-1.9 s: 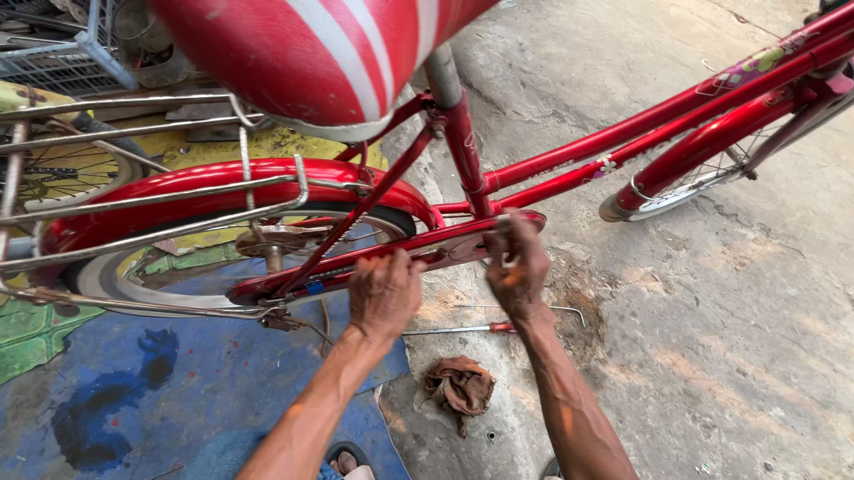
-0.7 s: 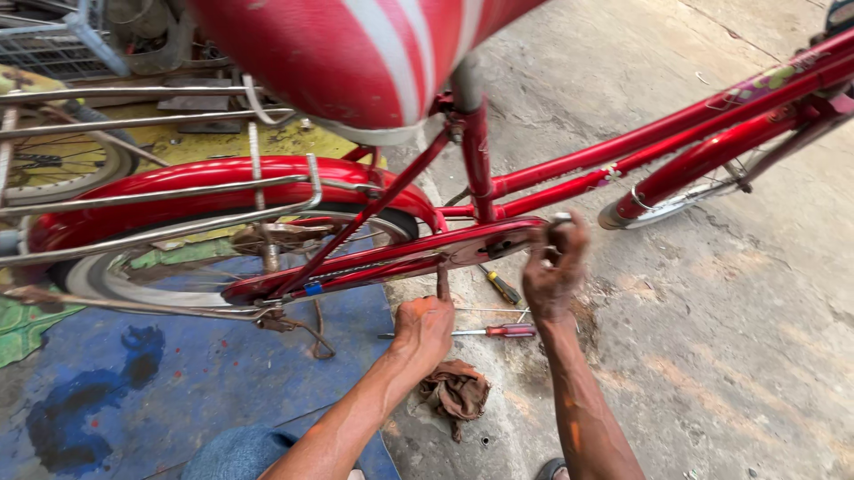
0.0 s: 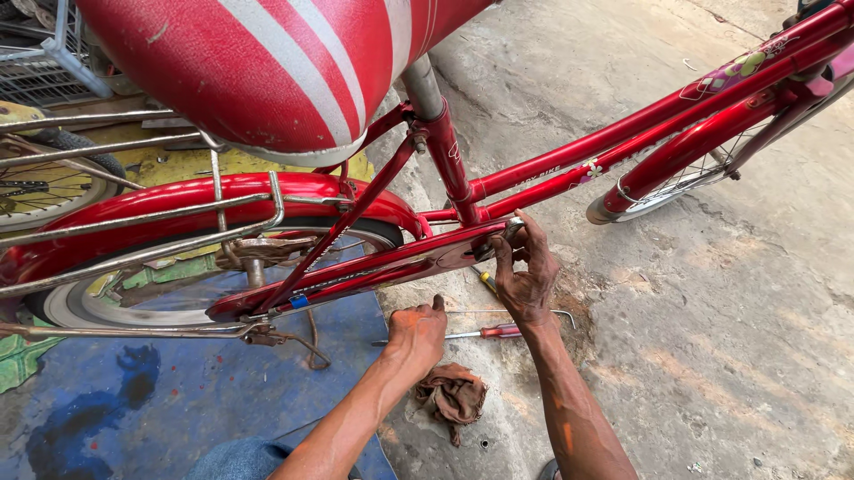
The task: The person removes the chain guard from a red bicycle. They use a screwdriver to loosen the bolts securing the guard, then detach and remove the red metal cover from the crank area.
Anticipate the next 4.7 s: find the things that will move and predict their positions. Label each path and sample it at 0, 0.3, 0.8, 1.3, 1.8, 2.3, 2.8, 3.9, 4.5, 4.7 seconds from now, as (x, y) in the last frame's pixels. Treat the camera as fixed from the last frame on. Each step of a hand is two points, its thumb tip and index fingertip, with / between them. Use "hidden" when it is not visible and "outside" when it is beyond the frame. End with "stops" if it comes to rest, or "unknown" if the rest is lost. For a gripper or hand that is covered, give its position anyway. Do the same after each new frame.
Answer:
yellow and black screwdriver: (487, 280) (487, 280) (487, 280) (476, 313) (443, 396) (455, 328) (453, 345) (482, 324) (461, 322) (463, 323)
left hand: (430, 337)/(435, 297) (429, 323)/(428, 321) (414, 337)/(419, 328) (436, 304)/(415, 301) (379, 293)/(384, 300) (444, 326)/(446, 315) (443, 341)/(448, 324) (451, 290)/(434, 265) (453, 262)/(450, 246) (453, 263)/(450, 247)
right hand: (494, 238)/(518, 210) (509, 238)/(517, 228) (477, 296)/(485, 267) (478, 324)/(473, 329) (459, 399)/(439, 394) (461, 324)/(464, 331) (458, 339)/(463, 350) (481, 320)/(465, 316) (459, 295)/(448, 307) (459, 296)/(449, 309)

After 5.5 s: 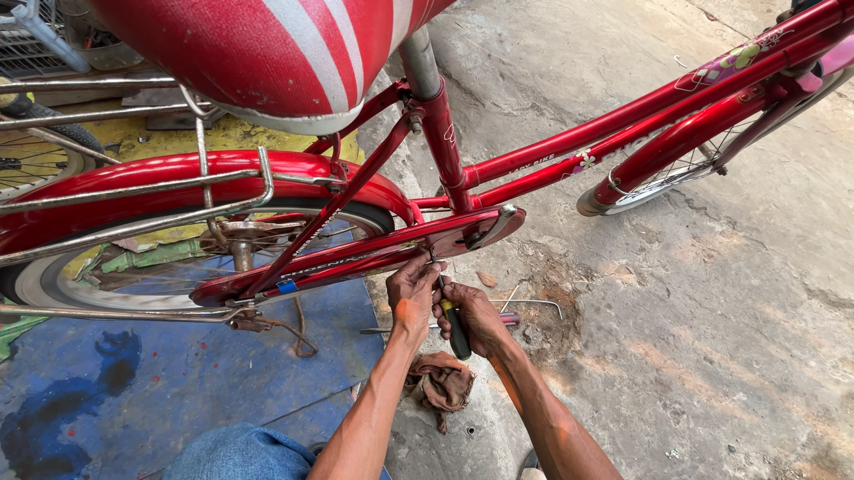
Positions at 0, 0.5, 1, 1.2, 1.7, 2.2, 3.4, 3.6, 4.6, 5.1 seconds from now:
yellow and black screwdriver: (451, 313) (451, 314) (448, 319) (449, 319) (453, 314) (453, 315) (456, 313) (458, 313) (467, 318) (488, 306)
right hand: (447, 286)/(438, 300) (448, 286)/(439, 298) (444, 286)/(435, 298) (443, 284)/(435, 296) (450, 286)/(439, 298) (440, 288)/(441, 290) (441, 272)/(439, 284) (441, 273)/(439, 282) (451, 274)/(454, 278) (487, 253)/(487, 242)

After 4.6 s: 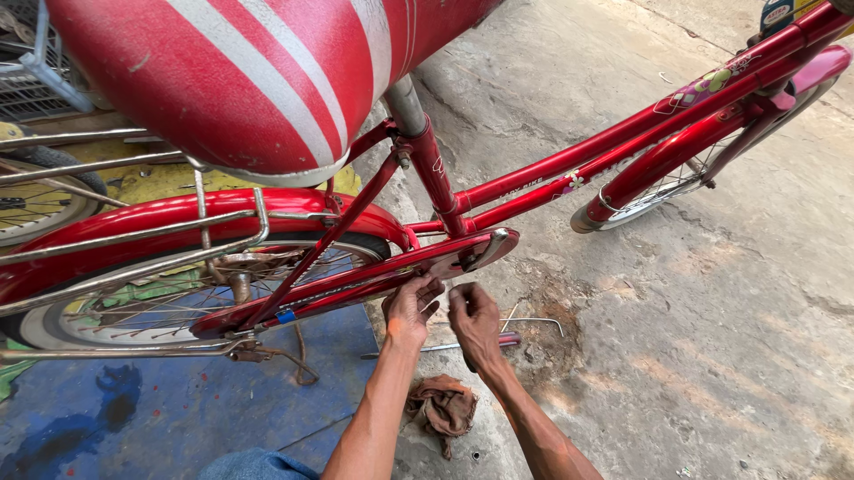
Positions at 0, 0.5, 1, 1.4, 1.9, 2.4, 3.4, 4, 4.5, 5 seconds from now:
yellow and black screwdriver: (466, 340) (486, 327) hidden hidden hidden (423, 392) (417, 419) stops
bent metal hook rod: (532, 319) (532, 319) (532, 319) (532, 319) (532, 319) (532, 319) (507, 278) (493, 266) (490, 266) (567, 345)
left hand: (431, 266)/(431, 264) (426, 273)/(425, 261) (440, 283)/(426, 264) (428, 287)/(431, 265) (450, 281)/(449, 276) (435, 314)/(428, 329) (465, 272)/(465, 261) (441, 275)/(447, 259) (428, 272)/(445, 267) (419, 300)/(422, 289)
right hand: (449, 296)/(452, 299) (483, 274)/(483, 263) (479, 258)/(511, 250) (488, 257)/(511, 251) (458, 296)/(482, 289) (497, 305)/(498, 292) (502, 290)/(500, 287) (481, 252)/(468, 265) (478, 251)/(469, 269) (484, 282)/(500, 318)

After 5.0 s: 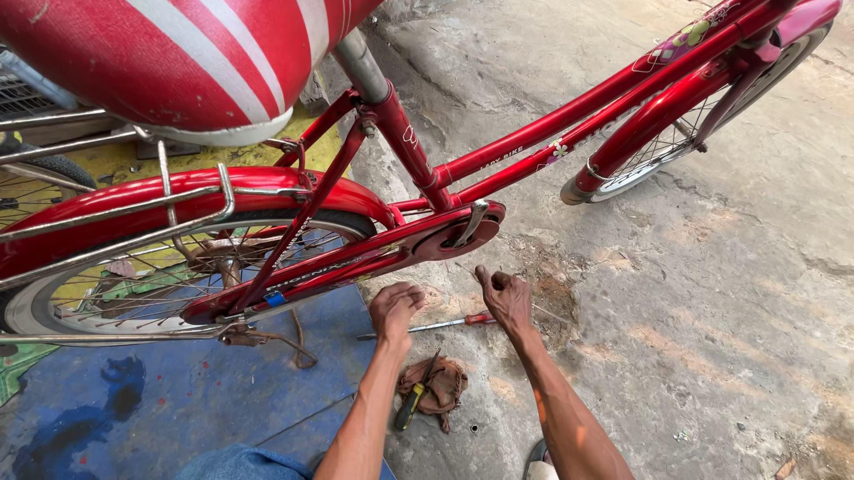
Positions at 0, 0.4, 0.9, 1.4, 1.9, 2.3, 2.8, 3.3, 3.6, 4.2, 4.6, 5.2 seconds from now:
round red chain guard cover: (454, 237) (454, 237) (459, 238) (456, 243) (457, 239) (462, 236) (463, 237) (462, 232) (468, 222) (491, 276) (436, 376) (437, 366)
bent metal hook rod: (550, 313) (559, 309) (553, 273) stops
left hand: (411, 281)/(413, 270) (350, 314)/(348, 322) (356, 340)/(349, 342) (364, 341)/(342, 336) (409, 282)/(395, 269) (427, 258)/(416, 243) (426, 255)/(420, 243) (416, 248)/(412, 237) (419, 244)/(419, 233) (390, 243)/(406, 240) (398, 254)/(414, 245) (408, 252)/(420, 249)
right hand: (476, 260)/(494, 295) (480, 286)/(494, 299) (482, 237)/(496, 227) (491, 244)/(494, 236) (492, 233)/(492, 224) (503, 229)/(503, 223) (499, 226)/(502, 219) (506, 220)/(509, 213) (520, 213)/(522, 207) (530, 245)/(527, 239) (436, 337)/(433, 336) (525, 289)/(520, 268)

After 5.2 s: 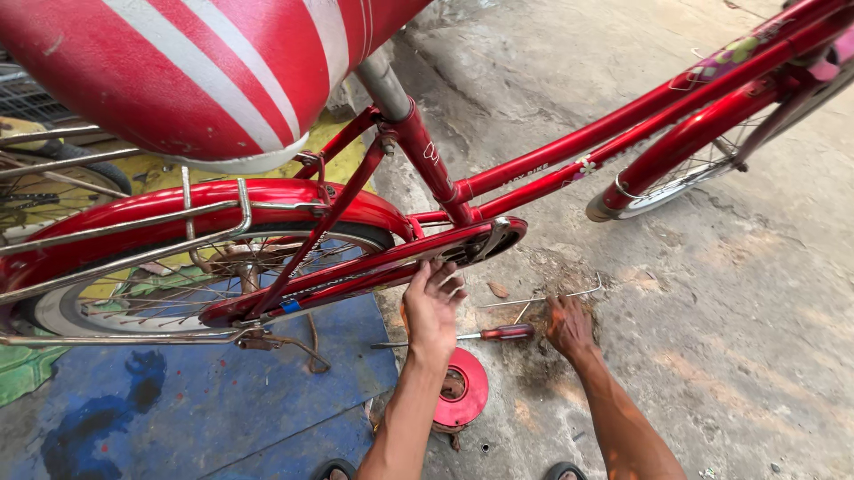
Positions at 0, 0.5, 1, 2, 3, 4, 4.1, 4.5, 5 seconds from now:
long red-handled screwdriver: (464, 337) (464, 337) (461, 325) (594, 279) (558, 236) (504, 238) (505, 240) (507, 238) (521, 240)
silver crank arm: (491, 239) (491, 239) (491, 239) (491, 239) (491, 239) (491, 239) (491, 239) (491, 239) (435, 255)
left hand: (426, 264)/(438, 262) (416, 262)/(414, 235) (410, 262)/(406, 237) (409, 261)/(405, 234) (403, 253)/(406, 236) (404, 252)/(407, 239) (405, 253)/(407, 239) (420, 264)/(406, 232) (397, 267)/(388, 261)
right hand: (544, 306)/(540, 284) (512, 317)/(508, 307) (502, 343)/(501, 332) (637, 308)/(646, 296) (595, 256)/(603, 246) (525, 243)/(544, 246) (527, 250)/(548, 251) (536, 244)/(559, 248) (557, 252)/(576, 250)

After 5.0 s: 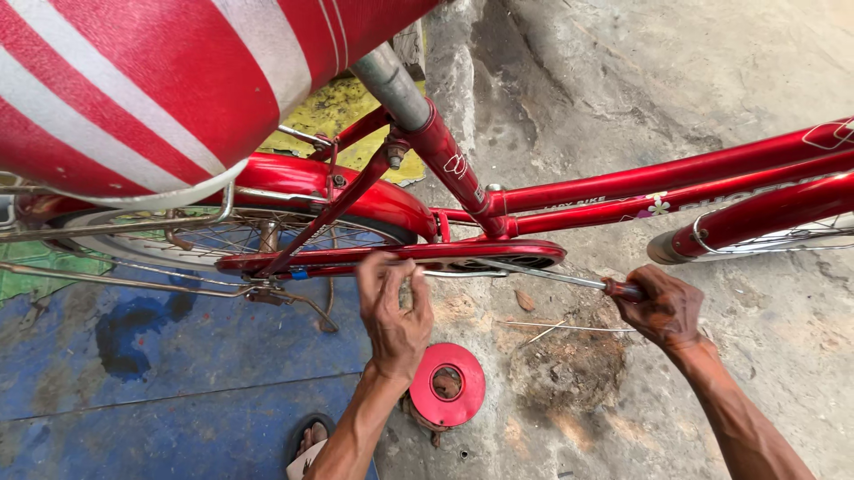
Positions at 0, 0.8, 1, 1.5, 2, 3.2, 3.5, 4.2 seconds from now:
long red-handled screwdriver: (563, 279) (551, 272) (551, 272) (538, 268) (542, 269) (544, 272) (545, 266) (538, 266)
left hand: (419, 273)/(411, 265) (434, 266)/(433, 237) (433, 267)/(432, 238) (431, 267)/(430, 239) (435, 263)/(434, 235) stops
right hand: (609, 288)/(632, 292) (587, 281)/(607, 288) (586, 279)/(605, 285) (566, 271)/(588, 280) (577, 265)/(597, 278) (580, 272)/(601, 290) (577, 263)/(598, 277) (572, 261)/(593, 273)

